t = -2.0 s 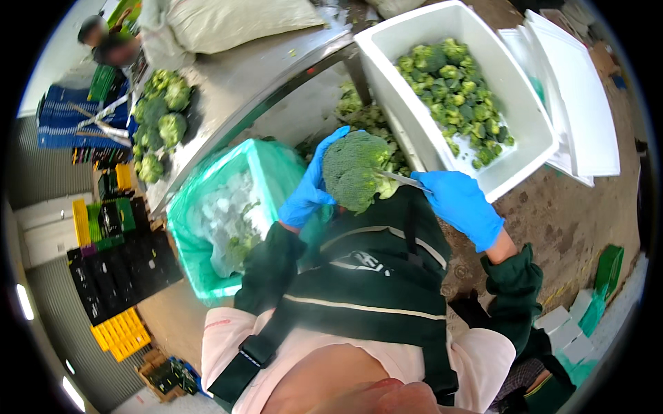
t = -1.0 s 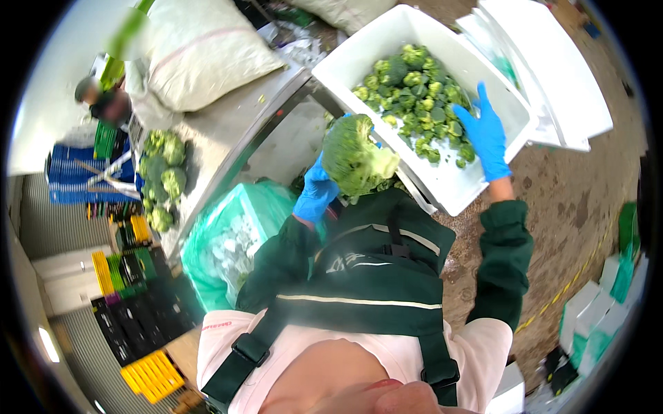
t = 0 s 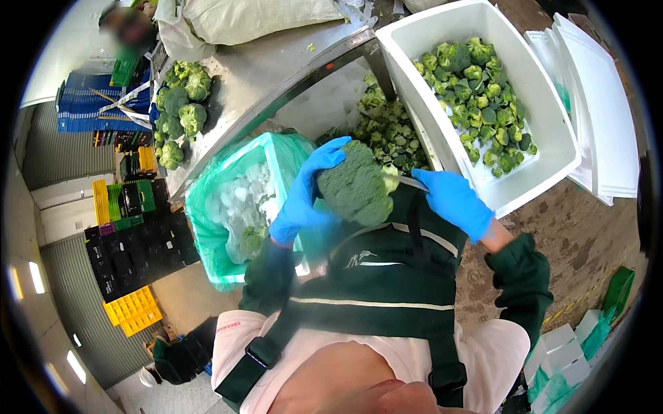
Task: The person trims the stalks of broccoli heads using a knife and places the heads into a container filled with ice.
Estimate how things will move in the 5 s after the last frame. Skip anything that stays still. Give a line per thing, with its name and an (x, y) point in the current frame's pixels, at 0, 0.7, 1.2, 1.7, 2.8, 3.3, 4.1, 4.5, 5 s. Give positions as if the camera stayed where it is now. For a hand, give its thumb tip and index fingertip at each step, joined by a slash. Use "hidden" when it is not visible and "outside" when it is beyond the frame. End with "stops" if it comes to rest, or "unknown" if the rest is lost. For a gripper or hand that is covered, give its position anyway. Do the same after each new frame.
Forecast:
knife: (414, 183) (403, 164) (397, 173) (394, 197) (391, 169) (410, 191) (409, 199) (399, 160) (419, 138)
broccoli head: (356, 183) (406, 191) (374, 198) (336, 205) (340, 196) (341, 197) (340, 205) (333, 197) (281, 147)
left hand: (346, 216)/(340, 161) (423, 220)/(430, 191) (334, 204)/(349, 173) (326, 207)/(314, 182) (349, 239)/(307, 177) (337, 211)/(320, 185) (352, 236)/(315, 193) (300, 207)/(288, 171) (247, 186)/(270, 144)
right hand: (427, 191)/(413, 174) (400, 165)/(400, 172) (386, 165)/(377, 175) (408, 184)/(385, 162) (370, 200)/(358, 168) (425, 179)/(399, 156) (418, 195)/(407, 185) (380, 175)/(370, 168) (405, 145)/(403, 134)

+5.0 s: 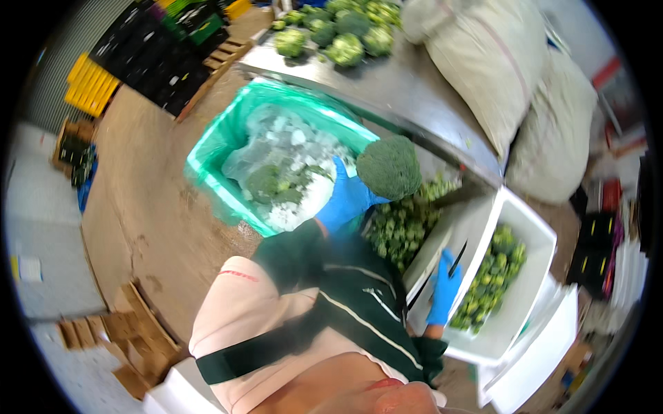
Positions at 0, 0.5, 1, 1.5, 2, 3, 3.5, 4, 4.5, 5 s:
knife: (454, 266) (419, 271) (390, 289) (342, 198) (401, 246) (433, 279) (471, 319) (508, 332) (467, 296) (435, 285)
broccoli head: (388, 168) (351, 33) hidden hidden hidden hidden hidden hidden hidden hidden
broccoli head: (265, 183) (265, 183) (265, 183) (266, 163) (378, 223) (419, 241) (466, 291) (460, 287) (407, 172) hidden
left hand: (333, 154)/(382, 154) (327, 31)/(346, 29) (263, 175)/(271, 151) (248, 155)/(269, 135) (363, 221)/(371, 193) (405, 256)/(417, 209) (456, 301)/(473, 260) (451, 265)/(460, 262) (379, 149)/(412, 153) (317, 18)/(336, 18)
right hand: (444, 260)/(447, 252) (410, 269)/(401, 268) (388, 277)/(374, 278) (334, 200)/(335, 184) (406, 249)/(411, 223) (442, 286)/(450, 264) (464, 316)/(487, 300) (514, 315)/(516, 312) (458, 289)/(464, 282) (422, 280)/(423, 273)

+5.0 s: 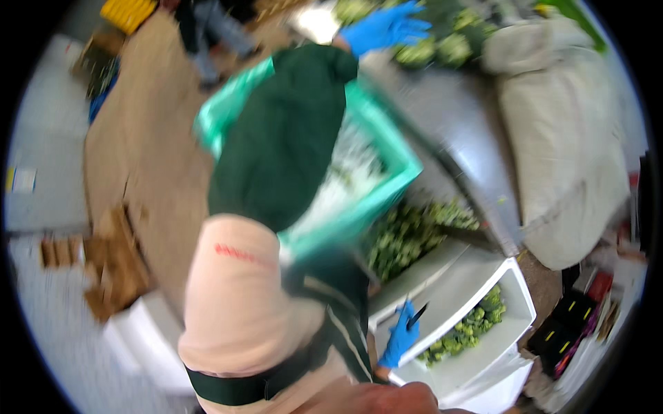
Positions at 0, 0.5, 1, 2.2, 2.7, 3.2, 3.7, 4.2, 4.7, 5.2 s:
knife: (412, 321) (409, 301) (392, 266) (423, 296) (417, 304) (416, 287) (446, 272) (415, 278) (432, 277) (436, 296)
broccoli head: (334, 175) (335, 175) (336, 166) (395, 290) (415, 256) (413, 259) (399, 255) (408, 244) (411, 258) (415, 281)
left hand: (404, 7)/(424, 14) (342, 167)/(346, 167) (342, 173)/(347, 145) (385, 285)/(410, 259) (406, 263)/(398, 226) (403, 264)/(394, 235) (387, 259)/(391, 230) (390, 255)/(399, 210) (392, 269)/(400, 218) (397, 274)/(412, 238)
right hand: (404, 312)/(407, 304) (410, 284)/(412, 273) (384, 250)/(386, 237) (439, 300)/(450, 276) (418, 307)/(442, 286) (427, 291)/(442, 269) (441, 271)/(445, 263) (425, 283)/(438, 266) (432, 281)/(439, 272) (425, 290)/(432, 275)

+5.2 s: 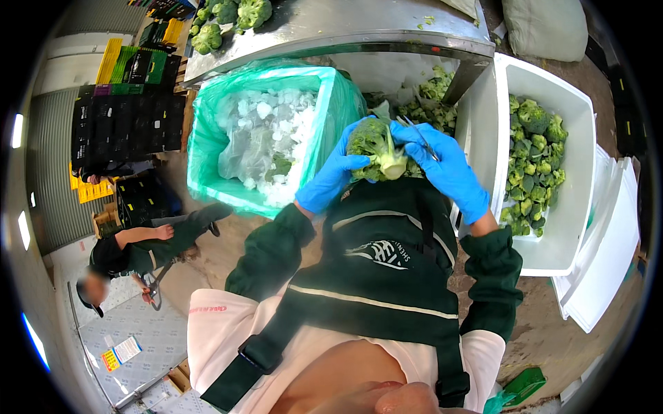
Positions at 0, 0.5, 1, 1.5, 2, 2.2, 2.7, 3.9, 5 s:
knife: (427, 147) (453, 176) (453, 179) (472, 173) (438, 91) (455, 85) (431, 163) (308, 128) hidden
broccoli head: (377, 149) (383, 140) (390, 143) (396, 144) (375, 93) (323, 73) hidden hidden hidden
broccoli head: (280, 166) (280, 166) (280, 166) (280, 166) (280, 166) (280, 166) hidden (243, 140) (350, 165)
left hand: (368, 159)/(369, 123) (393, 175)/(345, 116) (401, 165)/(372, 117) (406, 171)/(375, 116) (314, 96)/(355, 77) (287, 80)/(319, 56) outside (213, 146)/(231, 123) (337, 167)/(344, 139)
right hand: (407, 151)/(399, 132) (437, 164)/(431, 150) (461, 181)/(459, 145) (460, 174)/(457, 162) (420, 78)/(412, 65) (434, 74)/(429, 69) (418, 155)/(413, 153) (292, 125)/(291, 119) (405, 171)/(418, 126)

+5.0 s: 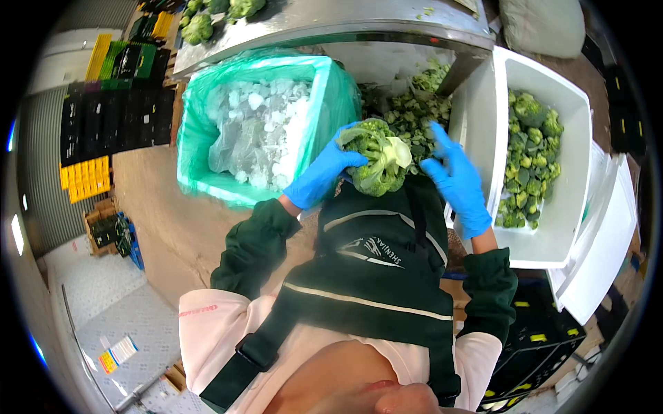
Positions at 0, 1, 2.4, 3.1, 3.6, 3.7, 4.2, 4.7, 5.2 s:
knife: hidden (493, 190) (530, 185) (521, 217) (533, 205) (519, 205) (515, 189) (533, 178) (540, 206)
broccoli head: (376, 157) (464, 155) (497, 177) (511, 171) (506, 157) (510, 155) (509, 155) (501, 166) (480, 140)
left hand: (366, 159)/(369, 132) (465, 159)/(487, 116) (492, 187)/(520, 138) (502, 196)/(522, 136) (493, 183)/(511, 124) (501, 182)/(517, 121) (496, 178)/(519, 128) (491, 184)/(507, 130) (456, 152)/(474, 122)
right hand: (428, 163)/(440, 123) (507, 199)/(516, 172) (517, 181)/(538, 151) (525, 225)/(537, 198) (533, 214)/(538, 199) (522, 215)/(528, 196) (520, 194)/(519, 192) (528, 175)/(544, 149) (537, 191)/(531, 172)

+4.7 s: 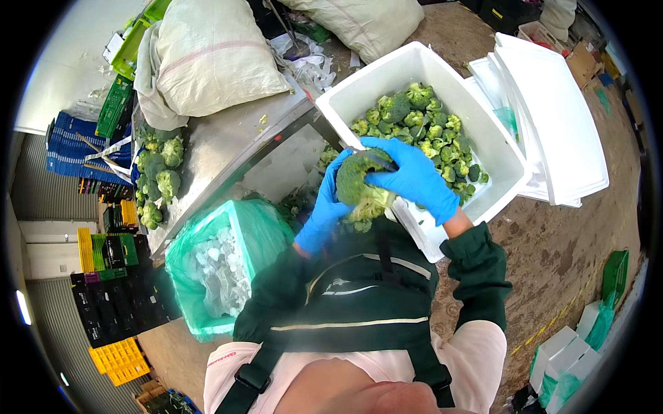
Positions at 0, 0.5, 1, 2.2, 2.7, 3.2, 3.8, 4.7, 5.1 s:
knife: (387, 165) (426, 173) (383, 192) (474, 147) (396, 205) (346, 229) (232, 256) (252, 261) (248, 261)
broccoli head: (365, 182) (339, 180) (337, 194) (310, 202) (154, 173) hidden hidden hidden hidden
translucent plastic sheet: (221, 276) (221, 276) (221, 276) (221, 276) (221, 276) (242, 278) (228, 271) (230, 280) (230, 280)
left hand: (358, 204)/(347, 154) (322, 205)/(325, 172) (313, 210)/(321, 183) (279, 189)/(314, 173) (151, 177)/(156, 166) (234, 295)/(229, 296) (251, 267)/(246, 260) (232, 299)/(229, 288) (231, 304)/(227, 292)
right hand: (379, 168)/(376, 136) (406, 168)/(400, 158) (367, 197)/(374, 181) (454, 135)/(461, 122) (377, 200)/(380, 186) (336, 236)/(337, 227) (235, 261)/(220, 255) (253, 260)/(247, 257) (251, 262)/(243, 261)

